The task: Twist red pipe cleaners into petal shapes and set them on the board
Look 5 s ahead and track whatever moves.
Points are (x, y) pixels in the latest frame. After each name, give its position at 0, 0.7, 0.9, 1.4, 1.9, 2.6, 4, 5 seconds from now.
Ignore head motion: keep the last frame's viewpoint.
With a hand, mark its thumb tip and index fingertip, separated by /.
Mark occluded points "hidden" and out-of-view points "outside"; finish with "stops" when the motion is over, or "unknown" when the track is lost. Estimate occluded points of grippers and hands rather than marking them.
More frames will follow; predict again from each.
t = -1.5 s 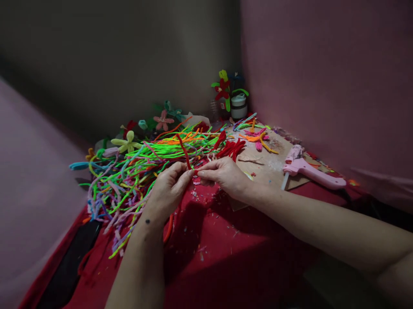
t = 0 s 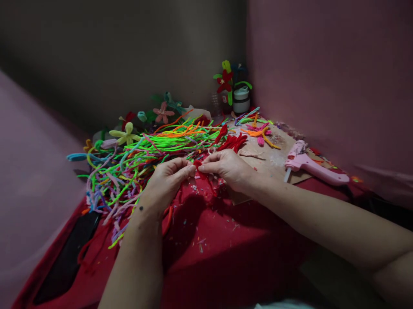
red pipe cleaner: (198, 167) (203, 162) (202, 159) (201, 161) (201, 161) (200, 158) (204, 160) (208, 160)
left hand: (198, 167)/(196, 174) (211, 181)/(203, 185) (208, 181)/(200, 187) (205, 169)/(203, 169) (206, 170)/(204, 170) (197, 168)/(194, 165) (210, 169)/(210, 179) (208, 182)/(205, 182)
right hand: (199, 170)/(204, 175) (205, 157)/(213, 161) (206, 158)/(213, 160) (204, 166)/(204, 165) (203, 166)/(205, 165) (205, 159)/(210, 158) (205, 163)/(211, 162) (210, 154)/(215, 154)

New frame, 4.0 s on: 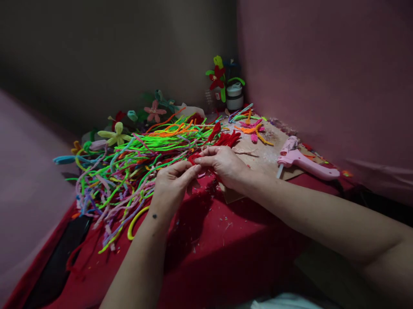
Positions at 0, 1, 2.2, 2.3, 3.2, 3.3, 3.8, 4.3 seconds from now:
left hand: (200, 168)/(201, 178) (200, 182)/(197, 182) (188, 165)/(185, 167) (187, 165)/(185, 168) (195, 167)/(194, 164) (194, 166)/(192, 163) (198, 167)/(198, 163) (202, 166)/(200, 171)
right hand: (196, 162)/(202, 161) (201, 153)/(206, 152) (196, 173)/(203, 177) (194, 170)/(200, 174) (192, 164)/(194, 172) (192, 159)/(196, 171) (189, 161)/(198, 168) (194, 152)/(200, 161)

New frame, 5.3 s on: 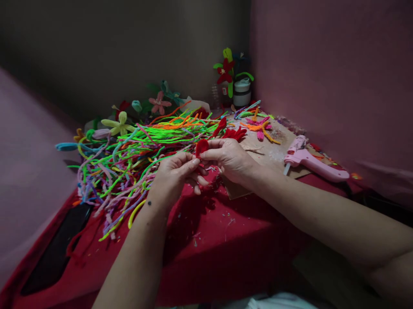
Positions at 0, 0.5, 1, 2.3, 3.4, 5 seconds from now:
red pipe cleaner: (201, 149) (200, 151) (199, 151) (197, 154) (195, 155) (194, 163)
scissors with red and yellow handles: (136, 214) (136, 214) (136, 214) (136, 214) hidden (175, 204)
left hand: (204, 163)/(202, 166) (202, 164)/(200, 165) (202, 164)/(198, 163) (195, 170)/(186, 171) unknown
right hand: (202, 158)/(200, 156) (202, 161)/(200, 156) (201, 159)/(199, 155) (200, 158)/(202, 145) (199, 159)/(203, 146) (198, 166)/(199, 152)

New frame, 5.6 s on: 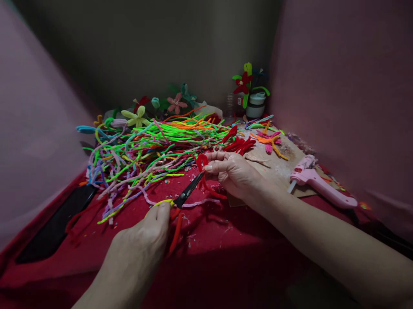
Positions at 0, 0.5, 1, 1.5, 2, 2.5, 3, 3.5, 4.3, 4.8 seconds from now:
red pipe cleaner: (202, 165) (201, 166) (201, 166) (199, 171) (198, 173) (198, 173) (198, 173) (201, 164) (199, 161) (199, 160)
scissors with red and yellow handles: (179, 203) (178, 203) (174, 203) (174, 206) (175, 208) (176, 209) (175, 208) (155, 193) (136, 201) (136, 201)
left hand: (154, 227)/(164, 220) (155, 230)/(166, 218) (156, 229)/(166, 213) (141, 231)/(160, 214) unknown
right hand: (205, 170)/(207, 158) (206, 171)/(205, 159) (205, 171)/(205, 159) (204, 176)/(203, 165) (205, 179)/(202, 167) (205, 177)/(202, 165) (204, 178)/(201, 166) (205, 169)/(206, 157) (201, 169)/(204, 160) (204, 166)/(202, 169)

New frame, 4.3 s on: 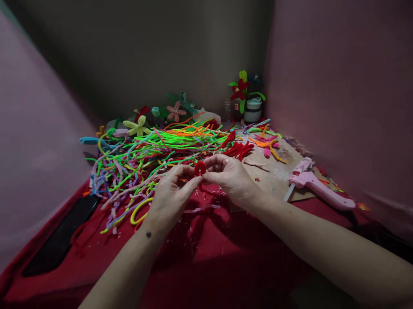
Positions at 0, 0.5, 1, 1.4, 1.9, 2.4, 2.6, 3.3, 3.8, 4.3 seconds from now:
red pipe cleaner: (199, 169) (199, 168) (200, 166) (200, 166) (196, 168) (199, 173) (199, 174) (203, 168) (210, 160) (210, 160)
left hand: (203, 177)/(198, 177) (199, 171)/(198, 177) (206, 171)/(202, 170) (206, 170)/(202, 173) (200, 173)/(197, 171) (200, 172)/(197, 174) (199, 172)/(198, 176) (199, 163)/(200, 166) (203, 170)/(200, 176) (218, 178)/(211, 181)
right hand: (201, 177)/(204, 167) (204, 174)/(203, 176) (208, 174)/(203, 178) (207, 173)/(204, 177) (199, 177)/(206, 185) (198, 183)/(205, 189) (198, 183)/(206, 190) (202, 176)/(209, 181) (205, 165)/(214, 174) (206, 165)/(213, 170)

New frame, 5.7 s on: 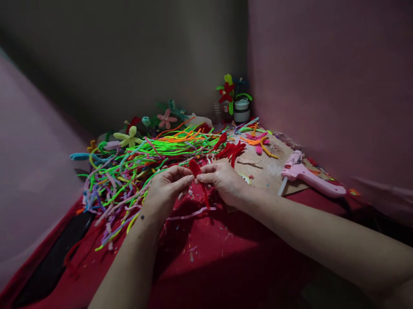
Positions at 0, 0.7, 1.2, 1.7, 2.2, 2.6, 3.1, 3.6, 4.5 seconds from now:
red pipe cleaner: (196, 171) (193, 170) (190, 175) (192, 175) (192, 172) (193, 176) (193, 177) (192, 181) (196, 179)
left hand: (197, 179)/(193, 177) (193, 177)/(189, 176) (197, 183)/(191, 185) (198, 182)/(196, 179) (198, 181)/(192, 178) (198, 184)/(197, 179) (196, 186)/(193, 179) (195, 187)/(194, 186) (197, 174)/(194, 176)
right hand: (198, 181)/(199, 183) (196, 180)/(196, 180) (198, 179)/(192, 180) (200, 179)/(196, 179) (197, 181)/(200, 177) (199, 186)/(199, 182) (198, 185)/(197, 184) (195, 189)/(198, 187) (195, 186)/(197, 190)

